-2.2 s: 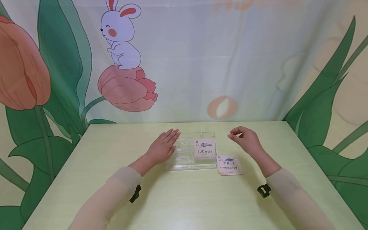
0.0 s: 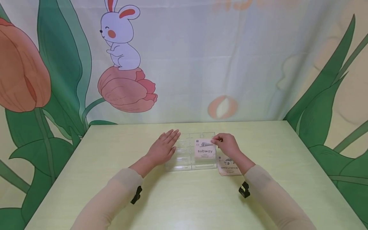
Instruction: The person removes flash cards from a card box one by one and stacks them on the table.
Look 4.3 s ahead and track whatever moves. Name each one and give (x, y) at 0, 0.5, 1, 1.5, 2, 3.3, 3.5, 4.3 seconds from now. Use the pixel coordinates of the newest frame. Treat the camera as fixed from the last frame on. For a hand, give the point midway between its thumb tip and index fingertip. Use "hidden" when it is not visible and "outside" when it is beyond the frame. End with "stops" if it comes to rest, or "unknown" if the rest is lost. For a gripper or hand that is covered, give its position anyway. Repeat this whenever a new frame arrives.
subway flash card: (205, 149) (205, 147) (206, 144) (207, 142) (210, 138) (227, 143) (228, 145) (231, 156)
right hand: (205, 138) (206, 136) (206, 134) (207, 131) (210, 127) (224, 130) (225, 132) (227, 142)

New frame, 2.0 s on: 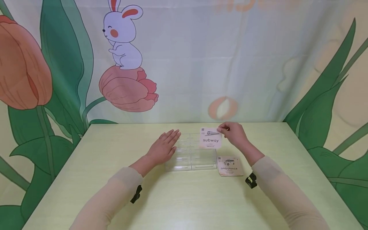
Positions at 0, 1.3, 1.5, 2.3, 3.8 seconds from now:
subway flash card: (210, 139) (227, 143) (228, 145) (231, 156) (228, 165)
right hand: (210, 128) (225, 131) (226, 133) (227, 143) (223, 152)

